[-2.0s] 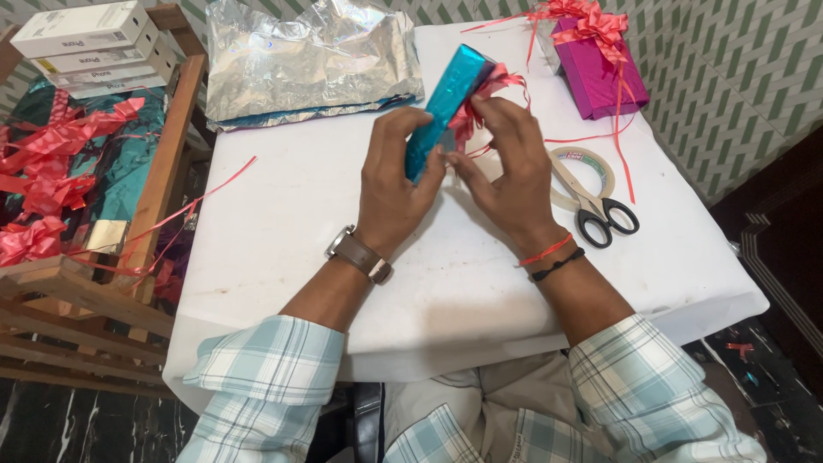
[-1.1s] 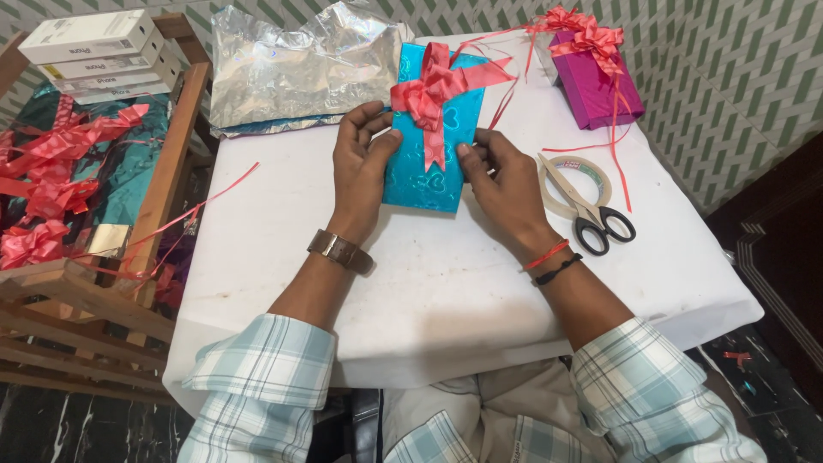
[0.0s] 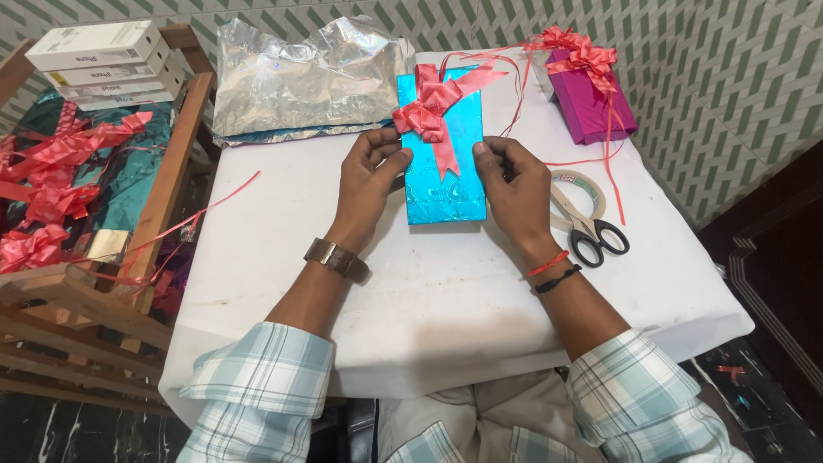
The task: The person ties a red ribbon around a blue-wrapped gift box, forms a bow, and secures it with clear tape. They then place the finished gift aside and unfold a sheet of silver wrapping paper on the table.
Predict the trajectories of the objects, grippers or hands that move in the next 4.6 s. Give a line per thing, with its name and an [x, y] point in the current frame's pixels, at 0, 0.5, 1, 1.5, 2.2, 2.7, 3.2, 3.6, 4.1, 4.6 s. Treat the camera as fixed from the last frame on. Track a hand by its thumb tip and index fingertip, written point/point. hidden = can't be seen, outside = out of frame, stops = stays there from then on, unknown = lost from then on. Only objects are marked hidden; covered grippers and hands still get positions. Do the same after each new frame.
left hand: [407, 153]/[400, 136] [412, 156]/[403, 132] [410, 157]/[406, 141] [415, 161]/[413, 143] [417, 162]/[414, 142] [415, 161]/[406, 130] [438, 175]/[396, 122] [450, 184]/[390, 114] [441, 175]/[397, 119] [427, 160]/[401, 117]
right hand: [478, 148]/[477, 147] [485, 148]/[479, 151] [485, 147]/[483, 147] [495, 138]/[485, 157] [497, 138]/[471, 152] [482, 147]/[474, 137] [467, 157]/[474, 141] [458, 168]/[463, 138] [473, 156]/[434, 164] [458, 163]/[458, 140]

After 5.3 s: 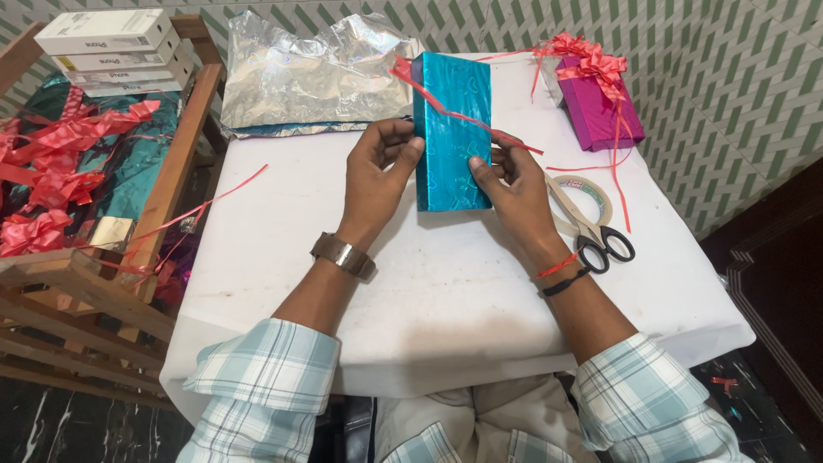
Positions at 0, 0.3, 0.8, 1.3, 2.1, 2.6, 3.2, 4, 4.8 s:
blue-wrapped gift box with red bow: [454, 132] [456, 132] [452, 127] [450, 131] [438, 134] [433, 130] [437, 126] [455, 124] [467, 134]
left hand: [420, 145]/[412, 128] [414, 145]/[413, 131] [409, 147]/[413, 126] [435, 161]/[424, 135] [446, 167]/[400, 122] [420, 141]/[402, 124] [427, 146]/[408, 118] [419, 148]/[416, 118] [424, 157]/[421, 120]
right hand: [473, 161]/[484, 138] [473, 164]/[489, 132] [471, 164]/[495, 122] [462, 169]/[484, 127] [447, 186]/[462, 135] [490, 149]/[472, 155] [478, 160]/[460, 157] [477, 163]/[495, 137] [473, 166]/[478, 138]

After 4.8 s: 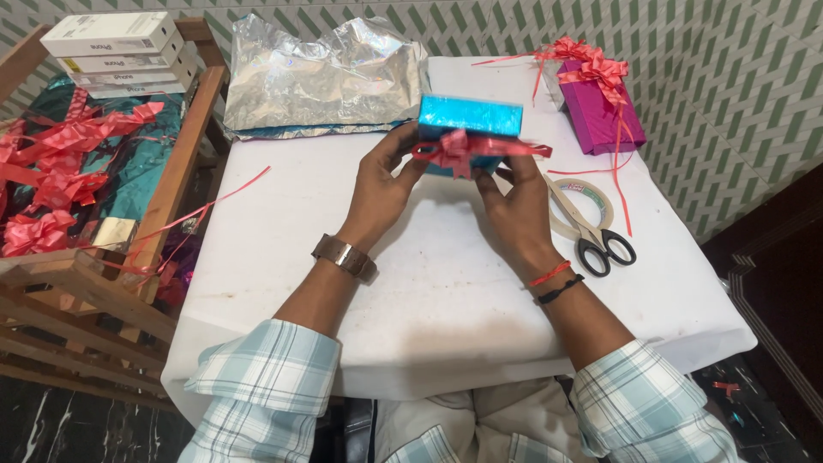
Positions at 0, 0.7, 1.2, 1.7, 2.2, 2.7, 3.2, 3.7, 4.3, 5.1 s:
blue-wrapped gift box with red bow: [468, 136] [440, 154] [453, 139] [455, 138] [463, 149] [448, 139] [439, 140] [447, 142] [457, 128] [440, 129]
left hand: [425, 159]/[422, 123] [402, 136]/[405, 135] [397, 131]/[419, 161] [398, 132]/[420, 162] [427, 160]/[431, 146] [429, 151]/[441, 154] [439, 158]/[439, 147] [449, 170]/[421, 140] [430, 164]/[417, 138] [432, 157]/[413, 138]
right hand: [474, 168]/[479, 140] [481, 171]/[484, 123] [483, 160]/[492, 128] [485, 158]/[495, 128] [500, 166]/[500, 110] [471, 169]/[468, 128] [458, 181]/[459, 145] [470, 172]/[452, 164] [481, 158]/[496, 124] [467, 172]/[489, 136]

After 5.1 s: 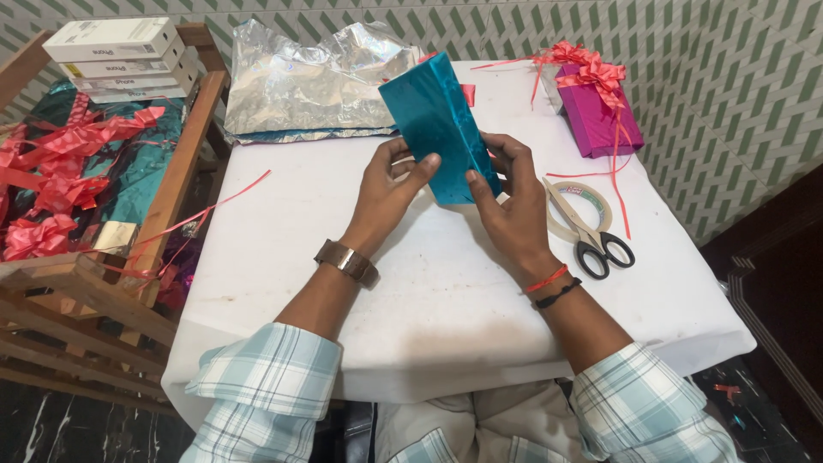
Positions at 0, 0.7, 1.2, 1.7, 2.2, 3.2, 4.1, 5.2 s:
blue-wrapped gift box with red bow: [441, 132] [438, 138] [445, 156] [451, 151] [476, 129] [451, 151] [458, 152] [423, 151]
left hand: [433, 160]/[414, 142] [447, 174]/[425, 137] [457, 182]/[412, 132] [448, 175]/[437, 138] [432, 166]/[430, 135] [400, 136]/[414, 126] [426, 167]/[430, 149] [395, 135]/[434, 156]
right hand: [468, 175]/[490, 139] [449, 195]/[467, 153] [471, 172]/[459, 171] [479, 169]/[467, 159] [491, 160]/[507, 127] [503, 157]/[493, 134] [497, 168]/[489, 123] [431, 219]/[439, 161]

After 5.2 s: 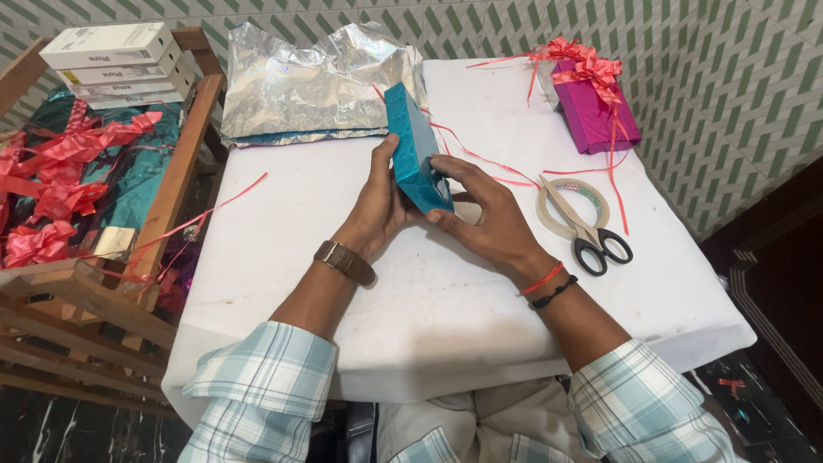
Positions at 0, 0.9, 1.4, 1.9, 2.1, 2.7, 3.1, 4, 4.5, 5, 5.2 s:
blue-wrapped gift box with red bow: [417, 152] [410, 147] [410, 144] [417, 130] [424, 130] [443, 123] [431, 122] [492, 102] [502, 90] [503, 80] [504, 82]
left hand: [388, 136]/[428, 156] [381, 135]/[409, 148] [390, 134]/[418, 159] [422, 152]/[395, 141] [447, 175]/[390, 120] [424, 167]/[412, 131] [426, 167]/[410, 145] [438, 183]/[431, 175] [443, 185]/[436, 179] stops
right hand: [426, 219]/[432, 161] [440, 196]/[446, 171] [430, 212]/[444, 170] [433, 204]/[445, 162] [435, 207]/[451, 160] [487, 159]/[493, 130] [435, 201]/[484, 129] [483, 131]/[542, 85] [488, 127]/[518, 105] [493, 118]/[514, 108] [494, 118]/[515, 107]

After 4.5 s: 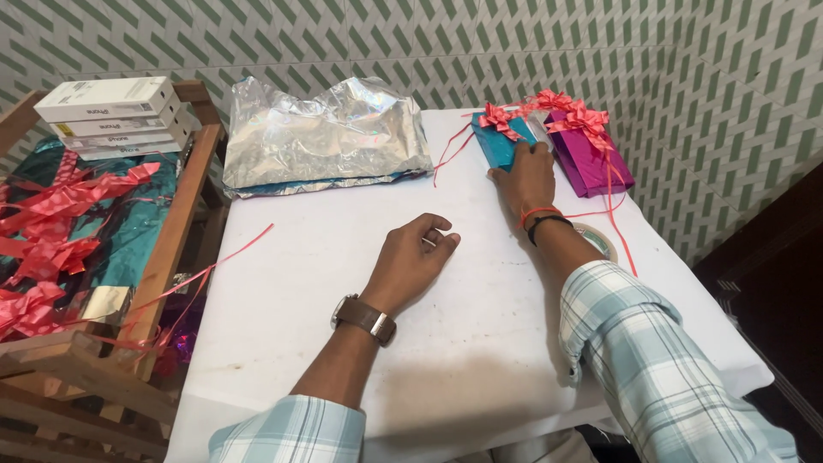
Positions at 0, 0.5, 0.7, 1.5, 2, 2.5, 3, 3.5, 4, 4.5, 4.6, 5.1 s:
silver wrapping sheet with blue underside: [327, 135] [327, 135] [327, 135] [327, 135] [327, 135] [327, 135] [332, 143] [389, 145] [392, 153] [406, 162] [412, 167] [405, 163]
left hand: [456, 238]/[447, 231] [454, 240]/[445, 234] [454, 240]/[445, 235] [449, 237]/[439, 231] [384, 212]/[372, 203] [365, 219]/[336, 202] [369, 220]/[338, 197] [369, 219]/[340, 200] [325, 198]/[282, 171] [345, 183]/[342, 176] [362, 182]/[357, 173] [325, 167]/[312, 162]
right hand: [489, 173]/[517, 152] [493, 165]/[513, 155] [494, 165]/[514, 154] [446, 175]/[456, 156] [416, 205]/[409, 186] [415, 207]/[404, 184] [425, 194]/[423, 163] [481, 160]/[494, 140] [487, 175]/[482, 158] [467, 179]/[471, 169] [453, 171]/[462, 162] [428, 206]/[410, 184]

